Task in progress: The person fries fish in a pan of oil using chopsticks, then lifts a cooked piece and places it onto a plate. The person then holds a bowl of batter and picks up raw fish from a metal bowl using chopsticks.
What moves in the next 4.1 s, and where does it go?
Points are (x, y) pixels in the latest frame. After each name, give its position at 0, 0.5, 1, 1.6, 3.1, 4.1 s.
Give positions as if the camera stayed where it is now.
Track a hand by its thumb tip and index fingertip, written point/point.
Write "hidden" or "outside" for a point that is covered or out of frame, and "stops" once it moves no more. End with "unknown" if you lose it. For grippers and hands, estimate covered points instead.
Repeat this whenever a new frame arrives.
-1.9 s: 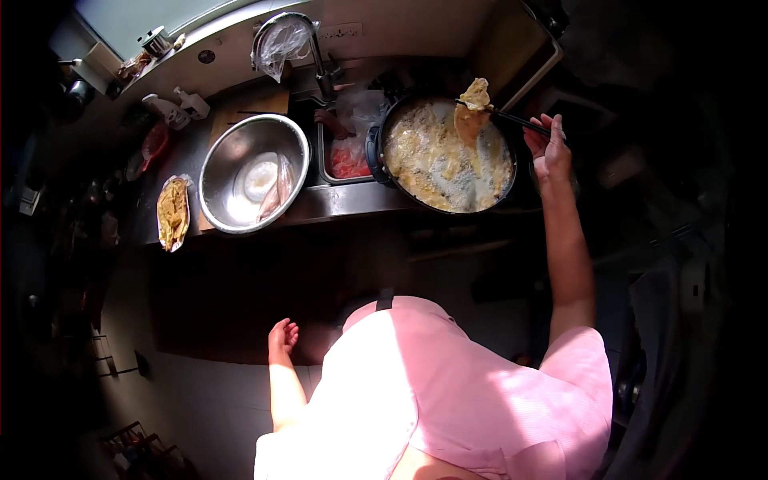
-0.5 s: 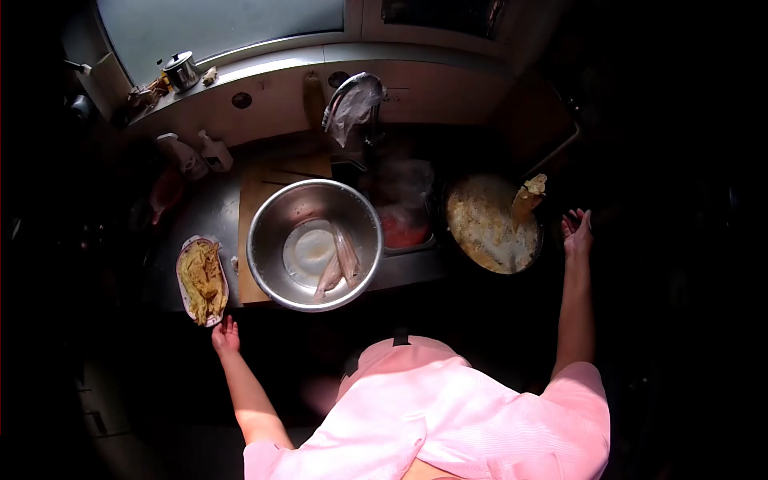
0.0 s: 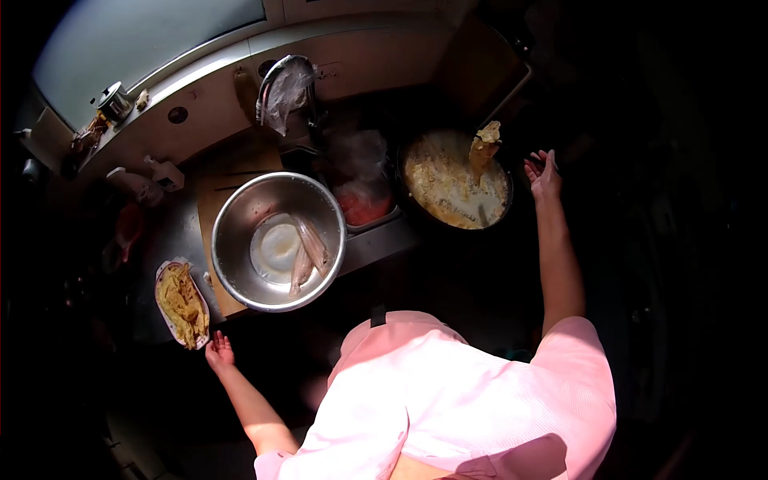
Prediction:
dark chopsticks: (518, 157) (514, 155) (413, 118) (158, 239) (200, 320) (170, 269)
golden fried fish piece: (484, 149) (480, 149) (375, 129) (164, 252) (175, 306) (175, 306)
left hand: (211, 341)/(211, 336) (255, 358)/(256, 354) (277, 375)/(279, 370) (326, 426)/(328, 421) stops
right hand: (553, 151)/(540, 152) (549, 149)/(537, 150) (464, 89)/(448, 97) (154, 201)/(158, 212) (207, 324)/(206, 321) (165, 244)/(169, 254)

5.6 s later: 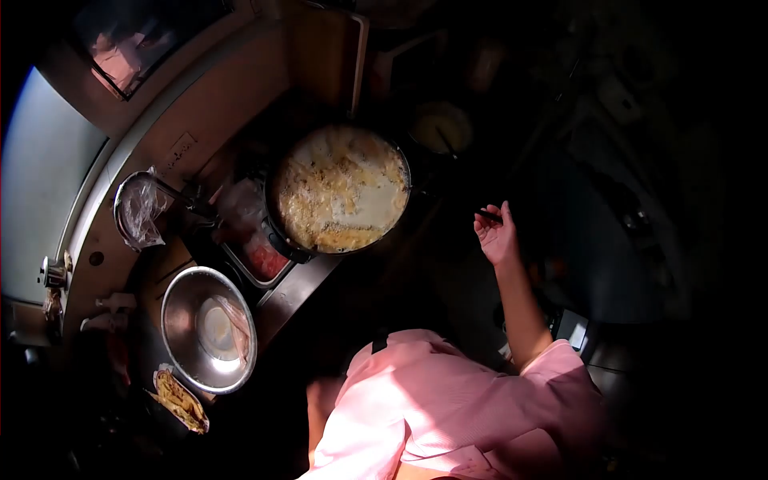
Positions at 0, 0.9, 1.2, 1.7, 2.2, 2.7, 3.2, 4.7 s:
dark chopsticks: (470, 209) (422, 173) (393, 194) (367, 210) (388, 185) (385, 194) (389, 209) (381, 196)
golden fried fish piece: (332, 240) (332, 240) (332, 240) (332, 240) (348, 232) (350, 230) (355, 220) (359, 218)
left hand: (318, 378)/(322, 377) (386, 351)/(385, 348) (387, 363)/(387, 361) (388, 372)/(389, 370) unknown
right hand: (507, 203)/(492, 209) (440, 146)/(433, 157) (400, 164)/(394, 175) (373, 183)/(369, 195) (390, 157)/(388, 170) (390, 184)/(384, 186) (406, 217)/(398, 214) (382, 183)/(376, 186)

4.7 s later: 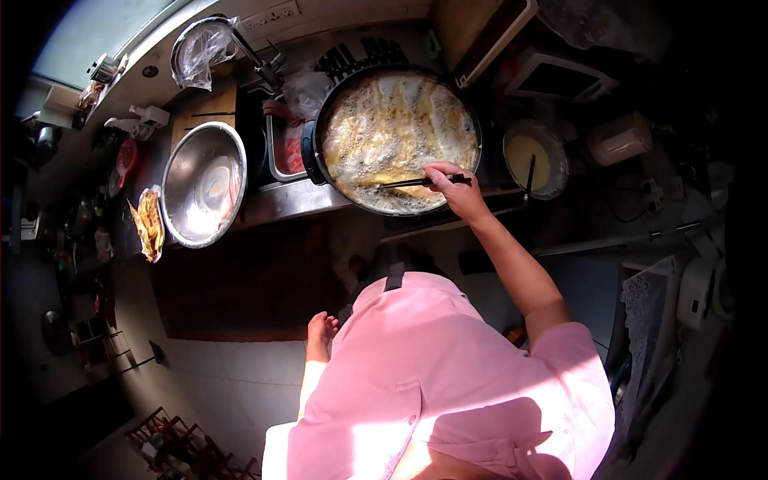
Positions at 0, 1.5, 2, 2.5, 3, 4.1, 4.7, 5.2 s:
dark chopsticks: (422, 182) (447, 151) (448, 137) (453, 172) (446, 167) (410, 170) (484, 191) (486, 179)
golden fried fish piece: (391, 184) (398, 183) (398, 183) (398, 183) (398, 183) (397, 181) (405, 180) (411, 179)
right hand: (433, 172)/(426, 169) (473, 145)/(465, 145) (472, 129)/(464, 131) (478, 159)/(469, 160) (463, 157)/(456, 154) (422, 153)/(415, 155) (493, 183)/(489, 177) (492, 170)/(491, 166)

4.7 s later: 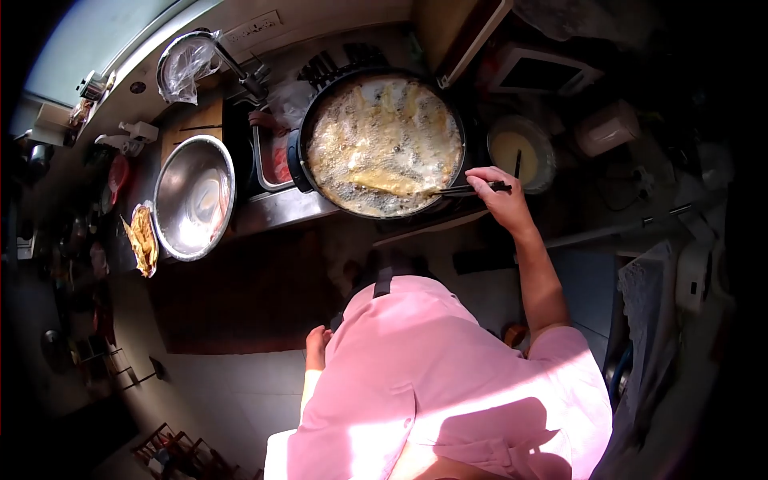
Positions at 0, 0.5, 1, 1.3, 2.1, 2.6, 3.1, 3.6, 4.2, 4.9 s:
dark chopsticks: (468, 188) (470, 177) (465, 185) (467, 191) (447, 208) (440, 205) (421, 211) (371, 192) (414, 168) (402, 152)
left hand: (322, 326)/(325, 325) (320, 316)/(323, 316) (329, 320)/(332, 322) (326, 318)/(329, 319) (324, 322)/(327, 322) (318, 317)/(320, 315) (314, 317)/(316, 316) (311, 319)/(314, 317) (297, 321)/(298, 328) (283, 312)/(287, 311)
right hand: (476, 180)/(473, 174) (475, 167)/(473, 163) (467, 174)/(465, 169) (472, 181)/(468, 176) (452, 211)/(450, 201) (452, 204)/(446, 193) (429, 208)/(421, 201) (378, 189)/(370, 177) (438, 164)/(434, 152) (433, 158)/(431, 142)

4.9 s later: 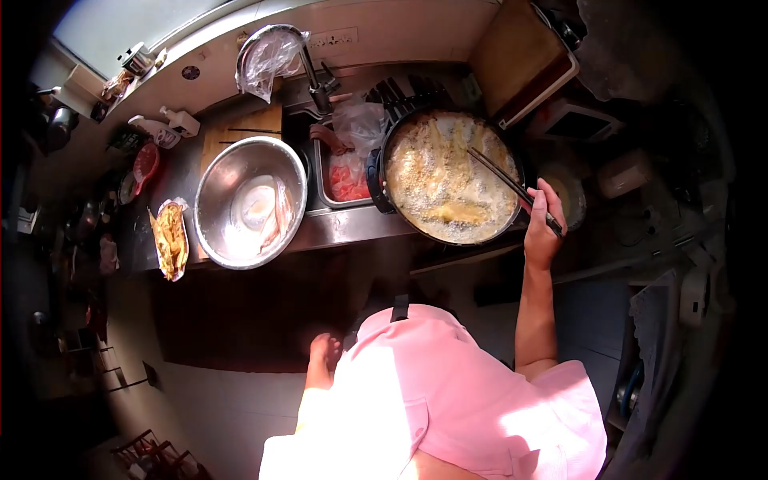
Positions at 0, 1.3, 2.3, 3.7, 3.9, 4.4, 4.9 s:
dark chopsticks: (514, 187) (334, 207) (341, 213) stops
bowl of batter: (560, 196) (560, 196) (560, 196) (564, 196) (569, 201) (545, 251) (323, 320)
batter-stained dark chopsticks: hidden hidden hidden (612, 214) (623, 218) (613, 252) (382, 321)
left hand: (328, 333)/(331, 332) (293, 300)/(297, 294) (255, 250)/(264, 246) (545, 212)/(544, 213) (553, 216)/(551, 215) (509, 275)/(506, 272) (315, 356)/(320, 354)
right hand: (541, 195)/(538, 183) (334, 228)/(330, 220) (391, 276)/(384, 265) (621, 214)/(616, 213) (634, 218)/(630, 218) (648, 254)/(632, 256) (411, 321)/(408, 318)

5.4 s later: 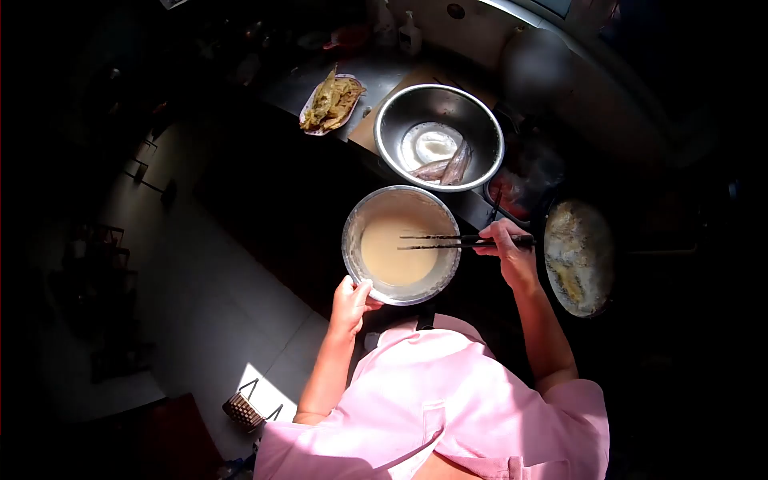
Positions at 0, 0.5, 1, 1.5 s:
bowl of batter: (401, 245) (435, 185) (437, 165) (430, 159)
batter-stained dark chopsticks: (467, 242) (505, 166) (472, 158) (457, 150)
raw pink fish: (456, 164) (456, 164) (440, 159) (430, 148)
left hand: (368, 280)/(369, 280) (372, 258)/(372, 256) stops
right hand: (495, 224)/(484, 235) (526, 154)/(517, 162) (480, 152)/(477, 154) (458, 151)/(456, 150)

